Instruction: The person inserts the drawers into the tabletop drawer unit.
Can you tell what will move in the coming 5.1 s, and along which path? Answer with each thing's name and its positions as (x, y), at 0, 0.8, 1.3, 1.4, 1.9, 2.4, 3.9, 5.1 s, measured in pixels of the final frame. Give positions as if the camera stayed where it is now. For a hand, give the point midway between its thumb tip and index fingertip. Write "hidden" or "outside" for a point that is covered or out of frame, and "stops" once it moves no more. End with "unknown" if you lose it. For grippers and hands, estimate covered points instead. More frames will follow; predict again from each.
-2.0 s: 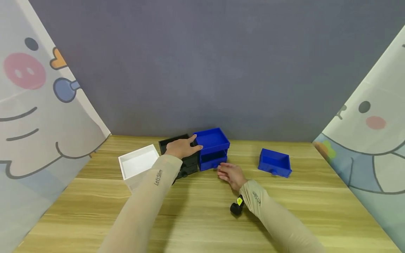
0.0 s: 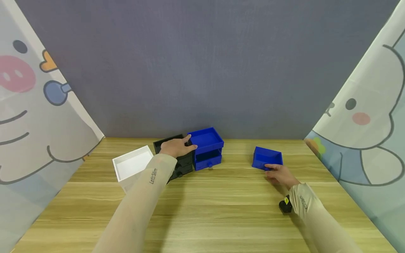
small blue plastic drawer: (267, 159) (269, 159) (263, 162) (261, 162) (249, 160) (236, 161) (216, 164) (213, 162)
right hand: (268, 172) (269, 170) (271, 170) (270, 170) (258, 171) (245, 173) (220, 176) (217, 173)

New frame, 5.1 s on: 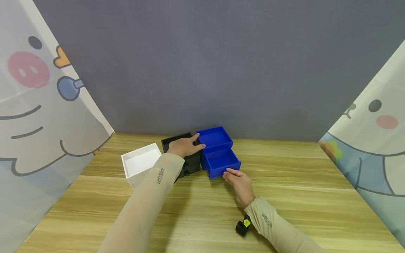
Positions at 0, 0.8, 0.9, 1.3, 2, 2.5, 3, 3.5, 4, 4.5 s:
small blue plastic drawer: (221, 162) (220, 160) (220, 160) (220, 160) (220, 160) (218, 157) (218, 158) (218, 158) stops
right hand: (225, 174) (221, 173) (221, 172) (223, 170) (225, 170) (222, 167) (222, 166) (220, 164) (219, 161) (218, 159)

